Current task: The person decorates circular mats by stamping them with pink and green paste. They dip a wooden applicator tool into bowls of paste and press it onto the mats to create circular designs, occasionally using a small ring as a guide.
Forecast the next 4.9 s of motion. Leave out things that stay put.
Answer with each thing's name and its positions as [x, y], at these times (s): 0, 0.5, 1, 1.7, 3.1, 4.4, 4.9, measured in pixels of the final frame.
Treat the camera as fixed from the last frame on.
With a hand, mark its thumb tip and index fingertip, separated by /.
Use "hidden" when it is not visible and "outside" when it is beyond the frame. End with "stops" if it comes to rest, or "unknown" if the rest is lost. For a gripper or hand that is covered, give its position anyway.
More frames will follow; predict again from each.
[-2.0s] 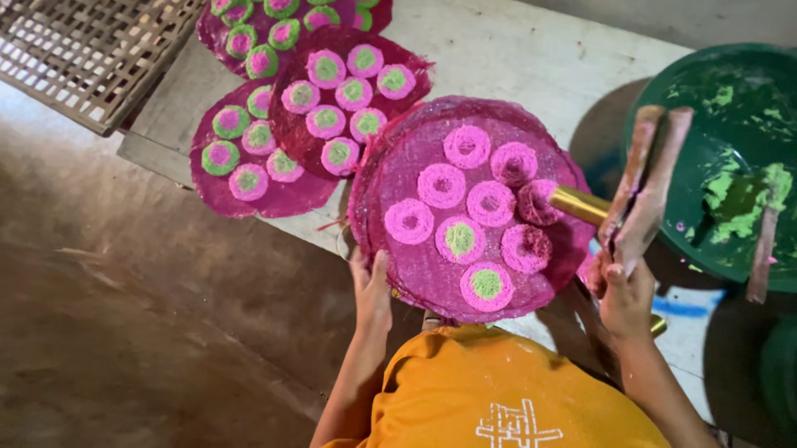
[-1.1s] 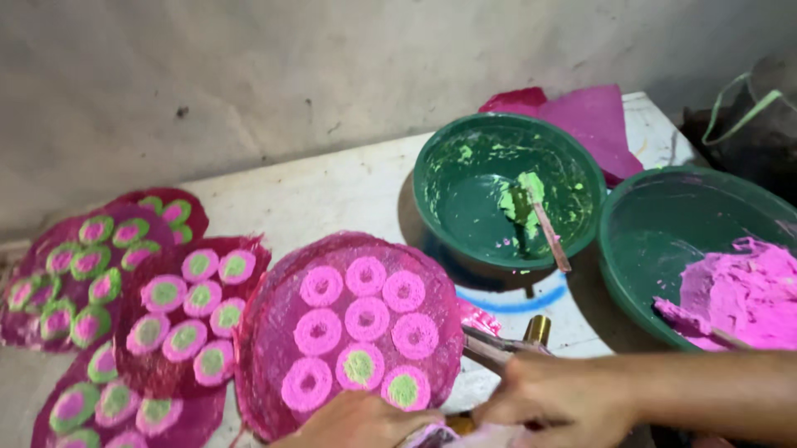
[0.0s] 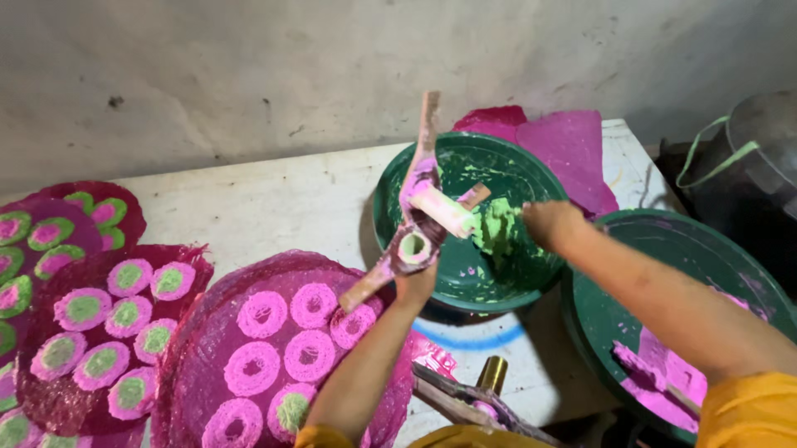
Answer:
wooden press with brass nozzle (green paste): [417, 230] [421, 227] [429, 236] [397, 233] [383, 257] [287, 276] [264, 268]
wooden spatula with green paste: [521, 214] [498, 262] [526, 251] [486, 244] [554, 265] [343, 300] [338, 296]
left hand: [435, 246]/[425, 230] [443, 229]/[427, 213] [453, 255]/[440, 207] [402, 238]/[392, 222] [396, 271]/[398, 254] [313, 283]/[289, 259] [282, 271]/[237, 234]
right hand: [537, 221]/[537, 217] [520, 275]/[499, 270] [562, 257]/[540, 245] [501, 270]/[480, 242] [521, 286]/[506, 274] [360, 318]/[336, 286] [352, 309]/[345, 287]

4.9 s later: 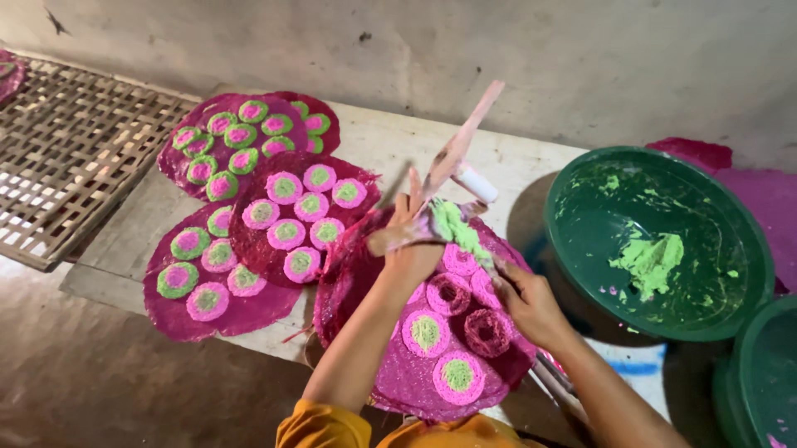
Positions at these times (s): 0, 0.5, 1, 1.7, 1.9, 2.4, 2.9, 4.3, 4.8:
wooden press with brass nozzle (green paste): [436, 212] [439, 199] [491, 337] [421, 422] [404, 419] [384, 330] [363, 304] [406, 247] [415, 251]
wooden spatula with green paste: [489, 264] [668, 259] [652, 280] [630, 309] stops
left hand: [450, 221]/[427, 175] [442, 236]/[441, 221] [456, 371]/[466, 342] outside/[409, 438] outside/[322, 379] [282, 245]/[307, 231] [314, 224]/[320, 227] [359, 159]/[373, 151] [371, 168]/[388, 167]
right hand: [498, 280]/[494, 259] [654, 249]/[680, 242] [581, 332]/[634, 253] outside/[439, 421] outside/[438, 445] [443, 342]/[433, 360] [391, 326]/[397, 379] [447, 272]/[443, 292] [442, 274]/[441, 313]

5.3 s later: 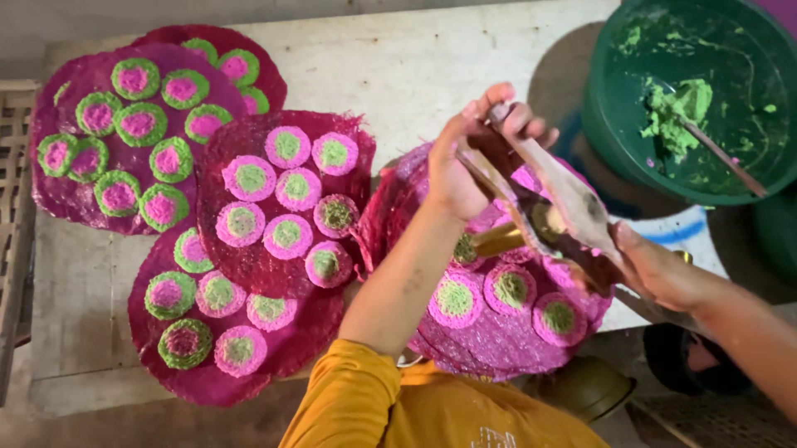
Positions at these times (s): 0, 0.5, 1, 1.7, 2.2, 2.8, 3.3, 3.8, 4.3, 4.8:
wooden press with brass nozzle (green paste): [563, 218] [566, 215] [607, 226] [612, 220] [587, 188] [563, 158] [550, 157] [671, 223] [703, 241] [683, 230]
round magenta mesh mat with nine pink circles: [498, 255] [498, 255] [498, 255] [498, 255] [498, 255] [498, 255] [498, 255] [498, 255] [498, 255] [528, 259]
left hand: [470, 112]/[505, 101] [480, 125]/[507, 142] [536, 141]/[559, 150] [561, 127]/[579, 147] [522, 99]/[543, 122] [495, 68]/[515, 85] [471, 84]/[492, 100] [358, 223]/[381, 190] [422, 258]/[415, 242] [437, 286]/[420, 268]
right hand: [631, 228]/[589, 233] [612, 236]/[602, 267] [669, 248]/[648, 297] [667, 239]/[648, 269] [639, 210]/[625, 230] [612, 178]/[597, 204] [592, 174]/[587, 179] [767, 285]/[714, 264] [746, 273]/[782, 270] [669, 250]/[676, 236]

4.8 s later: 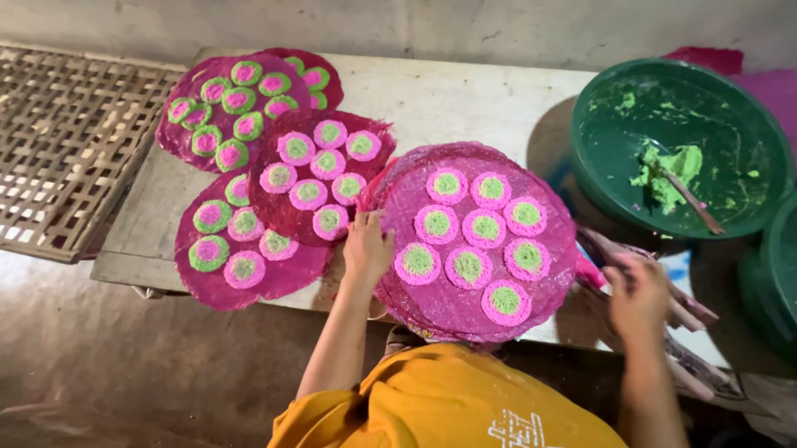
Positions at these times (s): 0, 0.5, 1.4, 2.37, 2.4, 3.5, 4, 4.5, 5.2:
wooden press with brass nozzle (pink paste): [673, 355] [673, 355] [673, 355] [673, 355] [673, 355] [673, 355] [673, 355] [631, 319] [663, 298]
round magenta mesh mat with nine pink circles: [473, 240] [487, 253] [448, 142] [393, 112] stops
small white guide ring: hidden hidden [371, 302] [371, 302] [371, 302] [371, 302] [363, 295] [304, 257] [422, 242]
left hand: [391, 232]/[382, 213] [400, 224]/[397, 215] [353, 73]/[353, 70] [355, 247]/[345, 231] [362, 254]/[348, 237] [366, 278]/[351, 270] [342, 298]/[337, 296] [279, 273]/[274, 272] [405, 228]/[402, 223]
right hand: [609, 272]/[620, 262] [570, 267]/[580, 256] [531, 103]/[534, 104] [563, 272]/[574, 284] [570, 282]/[581, 296] [613, 350]/[639, 330] [682, 333]/[718, 311] [656, 361]/[689, 327] [700, 344]/[621, 320]

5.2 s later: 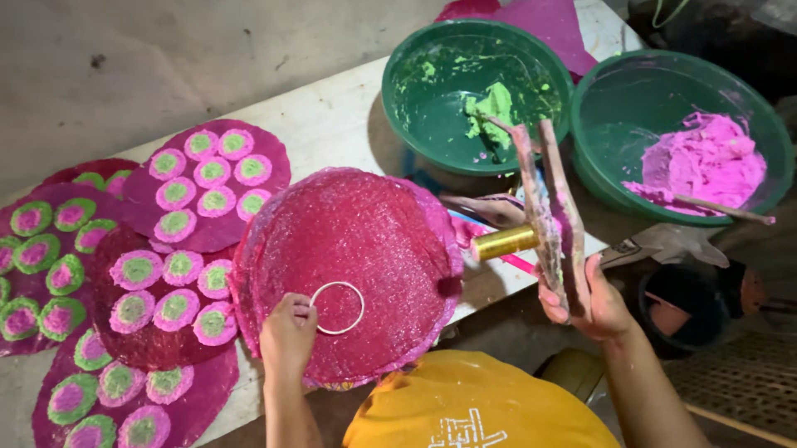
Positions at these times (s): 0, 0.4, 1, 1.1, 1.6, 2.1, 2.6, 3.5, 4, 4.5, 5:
wooden press with brass nozzle (pink paste): [554, 230] [464, 263] [423, 237] [412, 241] [383, 261] [333, 349] [342, 341] [370, 284] outside outside [442, 384]
small white guide ring: [336, 307] [381, 321] [360, 323] [359, 330] [351, 362] stops
left hand: [311, 307]/[306, 303] [424, 324]/[390, 279] [340, 325]/[325, 324] [336, 328]/[324, 328] [360, 374]/[347, 366] [226, 373]/[253, 366] [248, 367]/[271, 367] [343, 346]/[298, 310] [494, 440]/[490, 405] [430, 438]/[425, 409] [445, 403]/[451, 370]
right hand: [599, 258]/[536, 271] [526, 274]/[486, 296] [474, 216]/[457, 260] [466, 217]/[446, 253] [434, 234]/[428, 264] [362, 277]/[419, 283] [362, 292]/[396, 290] [416, 242]/[444, 256] [558, 418]/[489, 362] [581, 395]/[570, 355] [466, 266]/[460, 265]

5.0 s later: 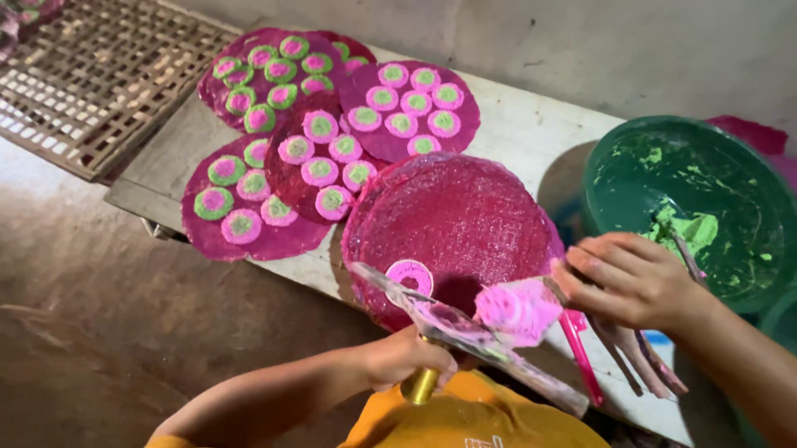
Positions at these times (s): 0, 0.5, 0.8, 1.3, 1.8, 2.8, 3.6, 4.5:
wooden press with brass nozzle (pink paste): [479, 326] [471, 325] [476, 326] [460, 297] [324, 251] [394, 296] [511, 349] outside
small white guide ring: [408, 283] [408, 283] [408, 283] [408, 283] [403, 287] [440, 234] stops
piece of pink dough: [408, 281] [408, 281] [408, 281] [408, 281] [399, 286] hidden [642, 381] hidden
left hand: [447, 365]/[470, 351] [453, 372]/[468, 349] [454, 369]/[467, 350] [443, 325]/[454, 304] [351, 275]/[348, 265] [405, 282]/[395, 237] [495, 319]/[511, 287] outside
right hand: [561, 281]/[559, 274] [558, 358]/[553, 378] [525, 342]/[558, 373] [575, 315]/[555, 313] [403, 320]/[410, 244] [413, 272]/[420, 270] [655, 402]/[660, 386] outside

